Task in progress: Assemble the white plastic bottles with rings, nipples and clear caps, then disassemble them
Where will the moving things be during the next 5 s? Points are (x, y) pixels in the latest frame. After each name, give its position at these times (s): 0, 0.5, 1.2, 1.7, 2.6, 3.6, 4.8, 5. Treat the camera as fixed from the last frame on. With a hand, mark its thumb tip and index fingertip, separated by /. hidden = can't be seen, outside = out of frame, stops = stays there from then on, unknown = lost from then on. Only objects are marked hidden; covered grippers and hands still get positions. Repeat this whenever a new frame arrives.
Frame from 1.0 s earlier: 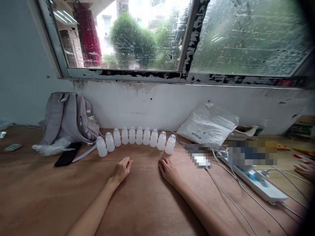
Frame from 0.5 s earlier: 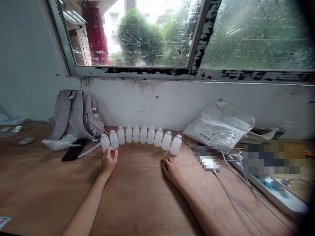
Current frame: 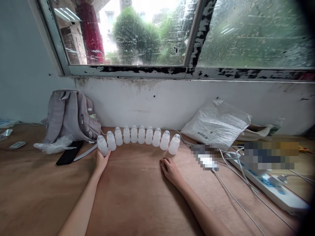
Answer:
white plastic bottle: (107, 147) (111, 148) (150, 181) (144, 180) (149, 180) (152, 190) (144, 181) (145, 182)
clear bottle cap: (107, 138) (113, 136) (163, 175) (182, 160) (176, 161) stops
white screw ring: hidden hidden (160, 177) (156, 171) (158, 172) (163, 178) (155, 171) (155, 172)
clear silicone nipple: hidden hidden hidden (160, 168) (163, 171) (167, 175) (159, 169) (159, 169)
right hand: (162, 163)/(160, 161) (166, 160)/(164, 157) (163, 164)/(166, 176) (183, 154)/(181, 162) (155, 168)/(157, 173) (160, 174)/(162, 181) (160, 165)/(159, 167) (156, 171)/(155, 170)

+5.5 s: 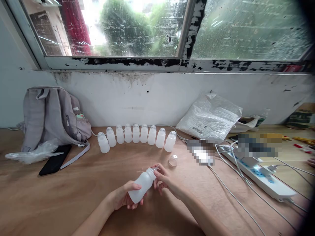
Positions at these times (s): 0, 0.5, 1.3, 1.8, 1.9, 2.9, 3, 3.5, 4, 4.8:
white plastic bottle: (141, 187) (142, 187) (125, 166) (95, 152) stops
white screw ring: (151, 174) (152, 174) (157, 169) (154, 171) (154, 171) (132, 159) (132, 159) (132, 159) (128, 159) hidden
clear silicone nipple: (155, 170) (156, 169) (159, 172) (157, 170) (158, 170) (135, 158) (135, 158) (136, 157) (133, 157) (141, 155)
left hand: (140, 185)/(146, 195) (141, 185)/(147, 195) (120, 163)/(131, 168) (101, 154)/(93, 152) (101, 154)/(93, 152) (134, 163)/(133, 157) (134, 163)/(133, 157) (134, 163)/(133, 157) (131, 160)/(128, 157) (127, 160)/(127, 154)
right hand: (154, 171)/(152, 170) (157, 171)/(154, 158) (160, 167)/(157, 156) (155, 169)/(155, 160) (153, 170)/(154, 161) (132, 161)/(137, 158) (132, 161)/(137, 158) (132, 160)/(137, 160) (134, 157)/(138, 156) (142, 158)/(139, 150)

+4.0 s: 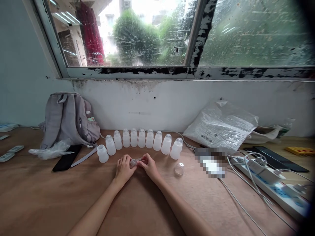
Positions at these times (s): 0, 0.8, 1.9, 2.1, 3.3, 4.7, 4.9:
white screw ring: (133, 163) hidden (121, 161) stops
clear silicone nipple: (138, 161) (146, 160) stops
white plastic bottle: (111, 146) (111, 146) (111, 148) (113, 149) (151, 164) (139, 159) (141, 158)
clear bottle cap: (109, 138) (109, 138) hidden hidden (159, 155) (171, 167) (171, 167)
white screw ring: hidden hidden hidden hidden (156, 158) (144, 156) (146, 153)
left hand: (136, 164)/(133, 161) (132, 164)/(132, 158) (113, 139)/(111, 133) (115, 138)/(114, 137) (155, 172)/(152, 164) (147, 165)/(138, 159) (150, 162)/(143, 154)
right hand: (139, 161)/(143, 161) (147, 163)/(144, 155) stops

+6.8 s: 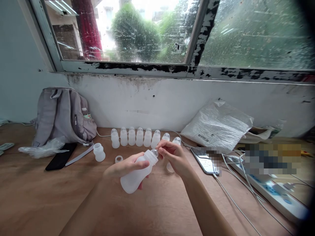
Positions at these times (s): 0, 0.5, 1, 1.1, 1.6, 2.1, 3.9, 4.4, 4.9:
white plastic bottle: (135, 176) (136, 162) (108, 143) (108, 144) (108, 146) stops
white screw ring: (151, 157) (155, 145) (153, 145) (153, 145) (152, 148) (150, 150) (141, 157) (138, 160) (139, 160)
clear silicone nipple: (155, 153) (159, 143) (158, 143) (157, 144) (155, 145) (153, 148) (145, 156) (142, 160) (143, 160)
left hand: (150, 162)/(155, 160) (138, 154)/(139, 151) (111, 139)/(106, 139) (112, 139)/(106, 139) (111, 142)/(105, 140) (111, 144)/(107, 136) (143, 163)/(142, 155) (138, 164)/(140, 159) unknown
right hand: (159, 148)/(158, 151) (164, 142)/(162, 141) (161, 141)/(159, 141) (160, 141)/(158, 141) (157, 142)/(156, 143) (154, 145)/(152, 146) (146, 153)/(146, 154) (143, 162)/(142, 159) (145, 161)/(144, 161)

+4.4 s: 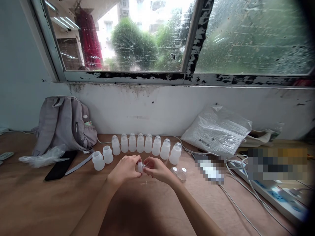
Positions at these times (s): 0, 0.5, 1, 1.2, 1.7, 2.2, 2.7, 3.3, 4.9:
white screw ring: (140, 167) (141, 167) (140, 168) (125, 159) (128, 165) (126, 167) (127, 168) (125, 168) hidden
clear silicone nipple: (144, 167) (144, 167) (144, 168) (148, 161) (151, 167) (151, 167) (147, 168) (147, 167) hidden
white plastic bottle with ring and nipple: (116, 146) (116, 146) (116, 146) (116, 146) (116, 146) (116, 146) (116, 146) (116, 146) (145, 170)
clear bottle cap: (115, 138) (115, 138) (115, 138) (115, 138) (115, 138) (115, 138) (115, 138) (115, 138) (159, 164)
right hand: (145, 170)/(144, 166) (147, 168)/(145, 168) (145, 169)/(144, 168) (149, 163)/(148, 161) (152, 169)/(151, 167) (152, 168)/(151, 166) (149, 169)/(148, 167) (149, 169)/(148, 163) (156, 159)/(157, 162)

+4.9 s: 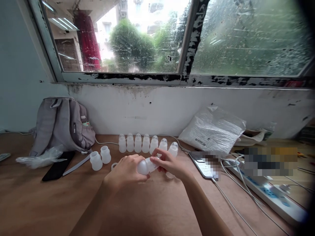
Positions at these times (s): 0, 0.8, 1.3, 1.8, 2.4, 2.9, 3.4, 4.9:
white plastic bottle with ring and nipple: (141, 168) (133, 172) (140, 168) (143, 169) (125, 173) (123, 165) (126, 166) (138, 166)
clear bottle cap: (154, 162) (150, 163) (153, 162) (154, 161) (178, 150) (161, 170) (162, 171) hidden
right hand: (151, 157)/(153, 160) (148, 165)/(146, 160) (150, 153)/(156, 163) (151, 151)/(159, 162) (179, 143)/(173, 151) (156, 168)/(157, 168) (159, 169)/(159, 162) (141, 153)/(147, 160)

